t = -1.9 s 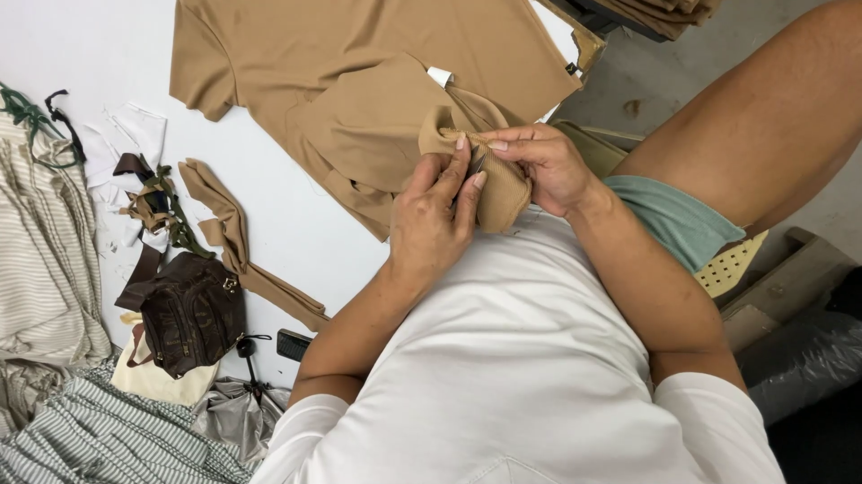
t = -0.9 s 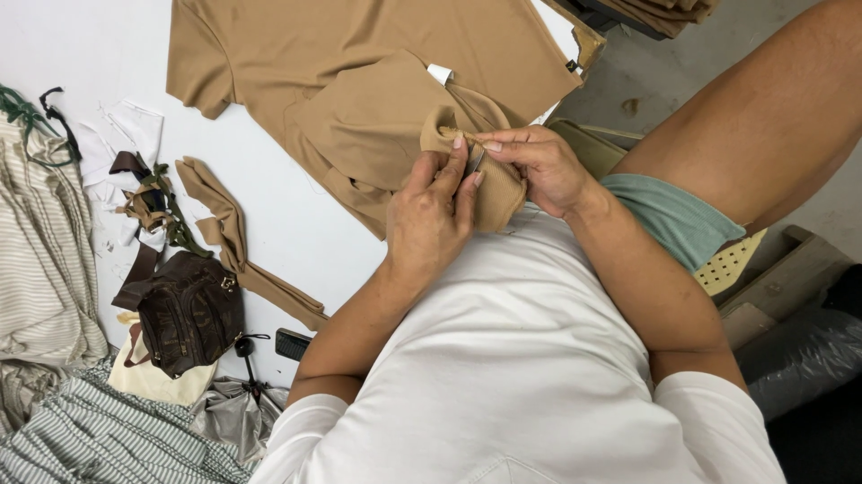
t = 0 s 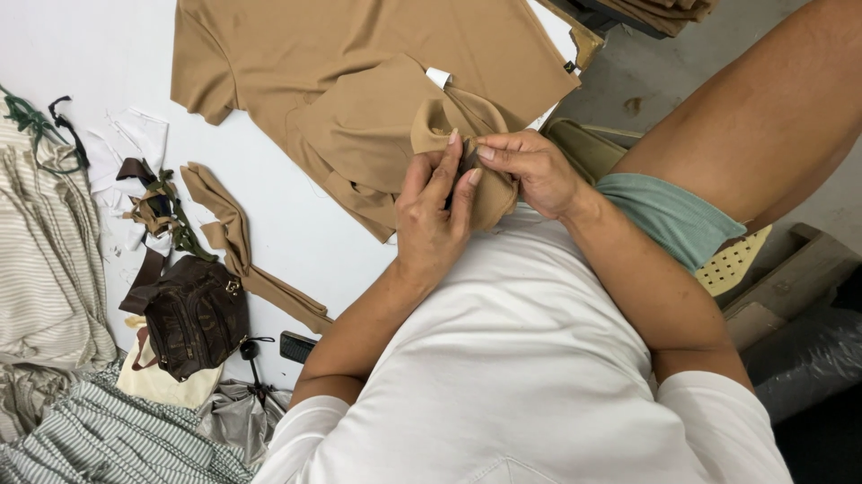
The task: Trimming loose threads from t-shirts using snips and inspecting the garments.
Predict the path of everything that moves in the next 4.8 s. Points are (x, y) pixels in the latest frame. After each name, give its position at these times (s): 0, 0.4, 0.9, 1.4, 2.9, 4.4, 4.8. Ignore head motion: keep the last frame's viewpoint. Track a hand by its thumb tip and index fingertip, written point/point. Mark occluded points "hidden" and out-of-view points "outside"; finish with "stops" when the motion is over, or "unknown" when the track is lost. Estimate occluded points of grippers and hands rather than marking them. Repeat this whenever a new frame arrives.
tan t-shirt: (393, 87) (392, 87) (388, 89) (354, 99) (383, 87) (393, 80) (391, 80)
black thread snips: (462, 167) (464, 168) (460, 168) (457, 175) (369, 153) (380, 139) (429, 145)
left hand: (473, 172)/(457, 135) (470, 180)/(457, 142) (467, 177)/(453, 141) (478, 175)/(461, 140) (408, 146)/(402, 140) (395, 112)/(397, 120) (456, 134)/(446, 123)
right hand: (480, 160)/(456, 157) (474, 161)/(446, 154) (470, 163)/(444, 157) (488, 154)/(474, 152) (479, 128)/(474, 122) (464, 143)/(464, 135) (460, 144)/(462, 139)

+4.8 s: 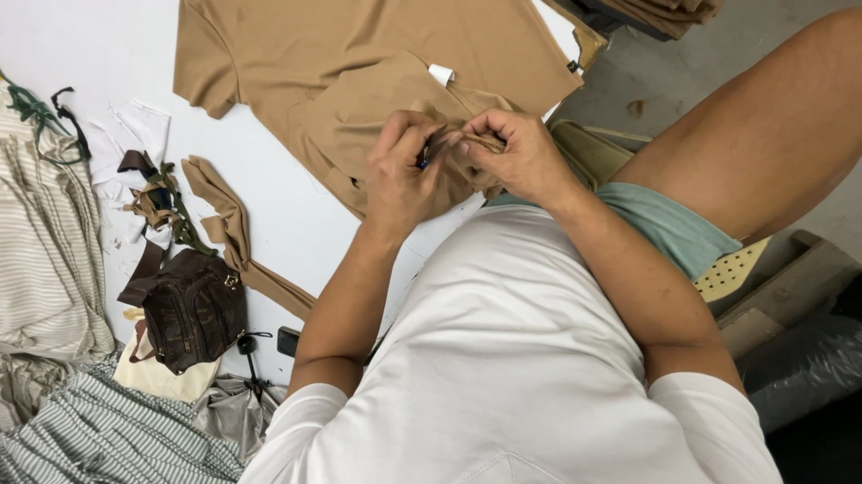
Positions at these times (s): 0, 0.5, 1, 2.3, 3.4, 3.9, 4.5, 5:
tan t-shirt: (395, 83) (357, 90) (349, 90) (383, 91) (388, 89) stops
black thread snips: (431, 148) (419, 149) (404, 195) (372, 152) (434, 165) (407, 156) (389, 142) (409, 148)
left hand: (457, 138)/(448, 127) (441, 131)/(441, 140) (433, 172)/(441, 186) (409, 147)/(399, 142) (453, 148)/(455, 142) (420, 133)/(421, 140) (408, 118)/(417, 123) (425, 124)/(431, 129)
right hand: (461, 148)/(464, 143) (456, 138)/(447, 127) (435, 145)/(430, 128) (470, 154)/(473, 136) (465, 160)/(456, 145) (459, 159)/(453, 149) (456, 150)/(450, 136) (469, 135)/(467, 144)

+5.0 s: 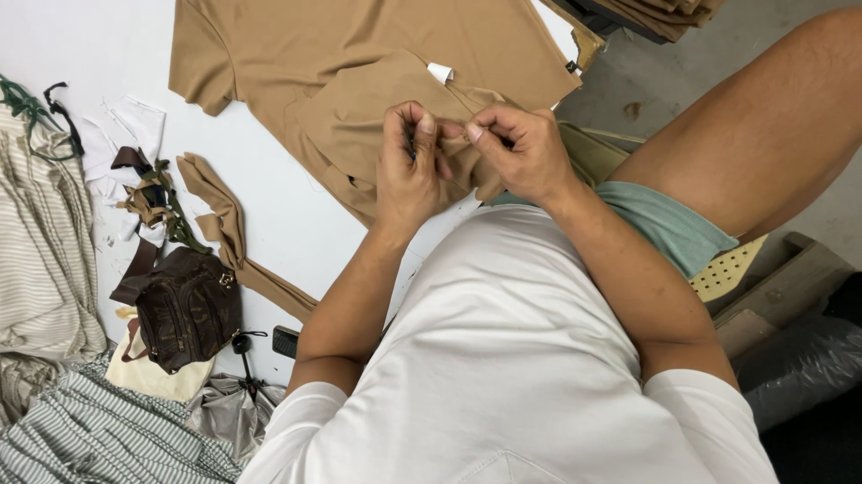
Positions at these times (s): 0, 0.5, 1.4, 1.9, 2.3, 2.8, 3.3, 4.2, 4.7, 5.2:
black thread snips: (409, 141) (407, 148) (430, 157) (412, 168) (408, 157) (381, 141) (469, 177) (472, 167) stops
left hand: (426, 117)/(432, 122) (420, 128)/(426, 130) (466, 152)/(459, 131) (443, 147)/(439, 143) (432, 136)/(431, 146) (392, 112)/(400, 126) (487, 185)/(472, 142) (475, 178)/(465, 140) stops
right hand: (470, 128)/(468, 138) (462, 143)/(461, 145) (484, 120)/(479, 131) (485, 125)/(487, 137) (491, 135)/(478, 127) (475, 159)/(475, 160) (488, 142)/(468, 139) (499, 162)/(470, 137) (497, 164)/(469, 136) (493, 161)/(463, 135)

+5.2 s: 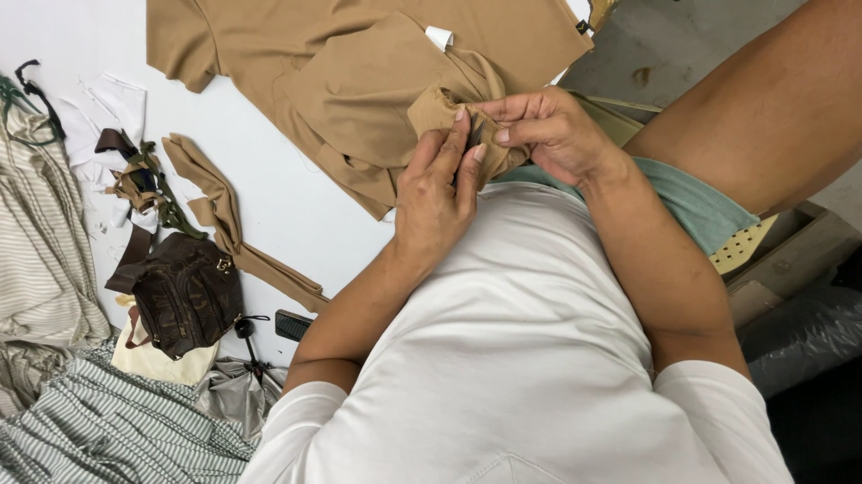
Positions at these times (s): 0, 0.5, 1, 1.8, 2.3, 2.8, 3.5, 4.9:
tan t-shirt: (387, 52) (378, 51) (360, 56) (382, 55) (383, 53) (381, 52) (348, 57) (374, 57)
black thread snips: (470, 142) (463, 141) (372, 138) (439, 146) (442, 139) (391, 121) hidden (370, 126)
left hand: (477, 151)/(462, 111) (483, 151)/(466, 108) (387, 133)/(360, 82) (481, 137)/(456, 118) (468, 116)/(463, 110) (407, 96)/(404, 107) (504, 154)/(507, 139) (403, 100)/(402, 107)
right hand: (498, 138)/(465, 109) (472, 160)/(459, 131) (491, 119)/(482, 102) (467, 129)/(453, 94) (471, 140)/(455, 113) (463, 131)/(454, 120) (462, 86)/(452, 94) (487, 83)/(477, 100)

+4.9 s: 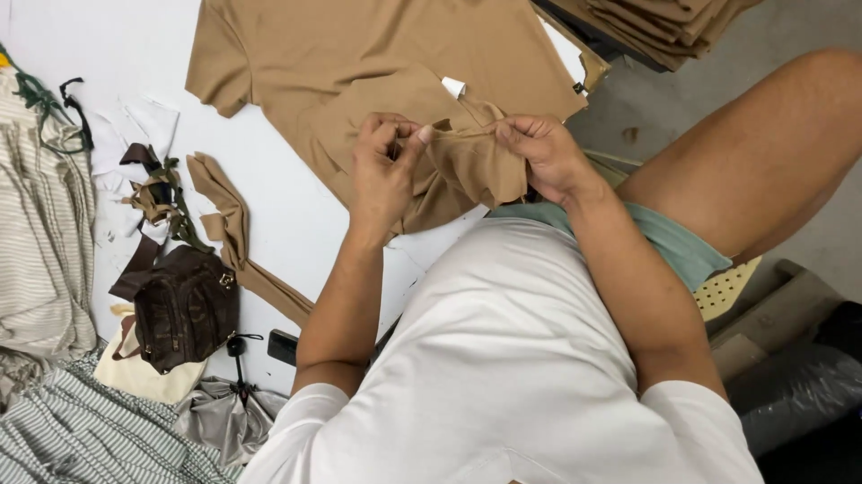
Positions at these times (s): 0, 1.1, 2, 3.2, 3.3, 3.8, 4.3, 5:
black thread snips: (395, 148) (473, 173) (476, 165) (474, 171) (475, 168) stops
left hand: (426, 128)/(424, 135) (502, 168)/(484, 149) (500, 164)/(481, 151) (494, 166)/(481, 147) (495, 163)/(482, 145) (496, 162)/(482, 145) stops
right hand: (497, 121)/(488, 134) (501, 115)/(481, 130) (496, 115)/(475, 129) (504, 121)/(478, 129) (503, 122)/(481, 130) (502, 122)/(470, 128) (501, 122)/(471, 127) (503, 124)/(491, 145)

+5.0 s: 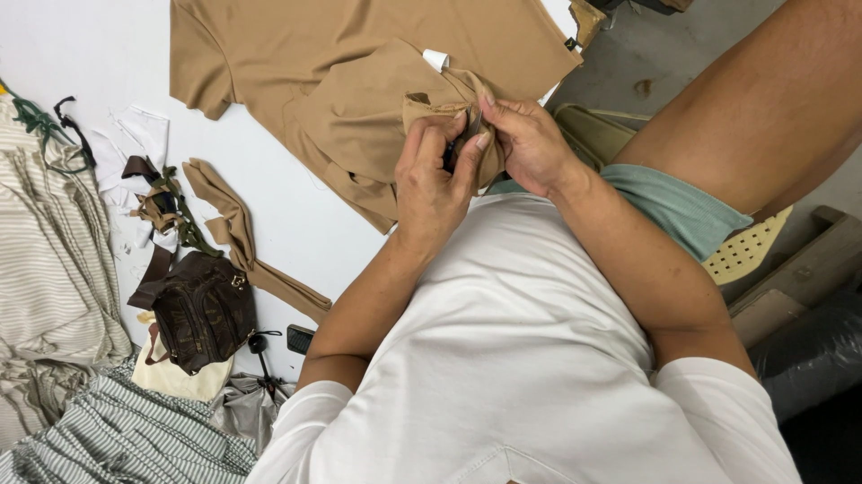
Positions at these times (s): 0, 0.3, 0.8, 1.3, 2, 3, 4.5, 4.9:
tan t-shirt: (387, 71) (386, 70) (387, 69) (356, 57) (348, 67) (376, 65) stops
black thread snips: (458, 145) (440, 146) (404, 147) (441, 130) (415, 114) (462, 133) stops
left hand: (479, 136)/(462, 127) (471, 134)/(448, 118) (434, 127)/(427, 102) (460, 128)/(458, 117) (442, 116)/(434, 104) (476, 142)/(458, 98) stops
right hand: (483, 99)/(473, 123) (464, 139)/(449, 129) (461, 136)/(446, 112) (468, 140)/(457, 126) (470, 115)/(457, 101) (480, 92)/(469, 90) (471, 98)/(460, 96) (470, 95)/(460, 95)

